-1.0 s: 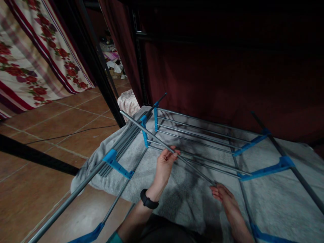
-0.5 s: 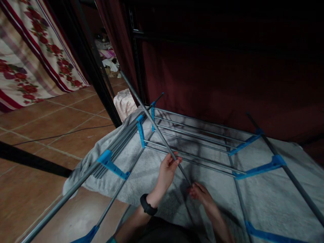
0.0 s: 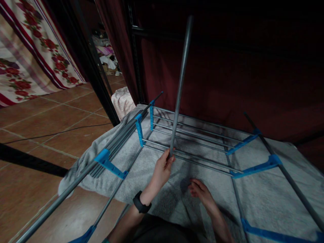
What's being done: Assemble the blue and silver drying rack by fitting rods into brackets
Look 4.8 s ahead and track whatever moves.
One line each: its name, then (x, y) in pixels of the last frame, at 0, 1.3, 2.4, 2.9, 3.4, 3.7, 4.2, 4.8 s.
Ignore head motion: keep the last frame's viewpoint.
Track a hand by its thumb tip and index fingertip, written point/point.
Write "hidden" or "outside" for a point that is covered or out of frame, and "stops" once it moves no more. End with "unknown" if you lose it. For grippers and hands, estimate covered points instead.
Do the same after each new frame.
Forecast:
silver metal rod: (178, 105) (177, 167) hidden (186, 171) stops
left hand: (174, 158)/(176, 151) (160, 168)/(170, 165) unknown
right hand: (192, 183)/(190, 182) (229, 179)/(229, 180) unknown

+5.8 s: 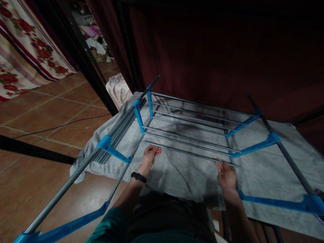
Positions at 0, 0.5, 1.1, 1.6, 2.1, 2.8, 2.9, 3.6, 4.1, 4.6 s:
silver metal rod: (189, 153) (188, 156) (189, 157) (188, 156) (187, 154) (187, 154) (186, 154) (187, 154) (181, 150) (184, 150)
left hand: (160, 147)/(157, 148) (172, 157)/(176, 155) (170, 158)/(174, 155) (170, 156)/(175, 153) (170, 154)/(175, 151) (169, 153)/(173, 151) (169, 153)/(173, 150) (168, 153)/(174, 150) (165, 152)/(171, 149) (170, 152)/(172, 149)
right hand: (223, 163)/(226, 165) (224, 163)/(226, 166) (224, 164)/(225, 164) (223, 164)/(224, 162) (220, 163)/(221, 162) (219, 162)/(220, 162) (219, 162)/(221, 162) (220, 163)/(221, 161) (223, 158)/(223, 161) (237, 157)/(234, 156)

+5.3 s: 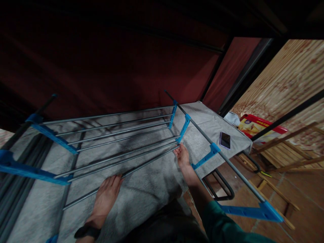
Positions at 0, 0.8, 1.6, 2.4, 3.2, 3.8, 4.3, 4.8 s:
silver metal rod: (135, 169) (135, 169) (134, 170) (134, 167) (144, 166) stops
left hand: (122, 182)/(122, 178) (121, 183)/(122, 179) (118, 182)/(120, 178) (98, 186)/(99, 180) (76, 189)/(73, 192) (85, 189)/(81, 190) (98, 182)/(94, 184) (102, 181)/(98, 182)
right hand: (181, 143)/(181, 147) (177, 145)/(179, 148) (175, 148)/(177, 152) (176, 150)/(177, 152) (178, 152)/(179, 152) (177, 154)/(178, 152) stops

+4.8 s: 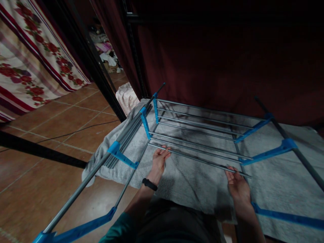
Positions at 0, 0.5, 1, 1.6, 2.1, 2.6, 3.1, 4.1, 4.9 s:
silver metal rod: (195, 159) (196, 159) (196, 159) (194, 157) (190, 155) (188, 153) (186, 152) (185, 153) (189, 155)
right hand: (234, 172)/(236, 171) (235, 171)/(236, 171) (235, 171)/(237, 173) (235, 171)/(236, 171) (236, 170)/(235, 171) (239, 168)/(242, 171) (242, 166)/(243, 172) (243, 166)/(243, 172) (237, 167)/(239, 172)

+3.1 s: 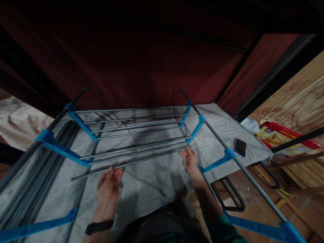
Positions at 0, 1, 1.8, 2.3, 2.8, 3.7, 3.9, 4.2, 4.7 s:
silver metal rod: (139, 161) (139, 161) (143, 162) (147, 161) (148, 163) (148, 158) (148, 156) (154, 150) (166, 146)
left hand: (114, 169)/(111, 173) (114, 168)/(112, 173) (119, 167)/(115, 174) (125, 168)/(119, 176) (135, 167)/(129, 173) (112, 172)/(114, 170) (105, 175)/(106, 172) (104, 176)/(99, 176) (113, 176)/(112, 172)
right hand: (186, 147)/(189, 151) (187, 147)/(189, 151) (183, 150)/(186, 153) (179, 151)/(182, 154) (175, 154)/(178, 157) (171, 151)/(171, 150) (169, 149)/(168, 148) (174, 141)/(173, 140) (179, 139)/(179, 137)

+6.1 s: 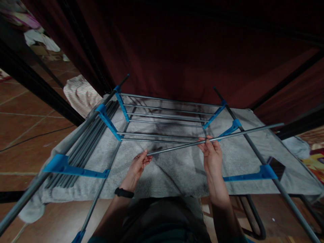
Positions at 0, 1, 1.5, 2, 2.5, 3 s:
silver metal rod: (202, 142) (208, 140) (213, 138) (216, 137) (216, 137) (211, 135)
left hand: (149, 149)/(147, 157) (157, 155)/(155, 158) (164, 156)/(161, 163) (169, 161)/(168, 161) (169, 156)/(167, 163) (171, 160)/(170, 159)
right hand: (208, 140)/(208, 138) (208, 139)/(209, 137) (202, 141)/(202, 138) (200, 142)/(200, 139) (189, 147)/(191, 144) (182, 149)/(183, 147)

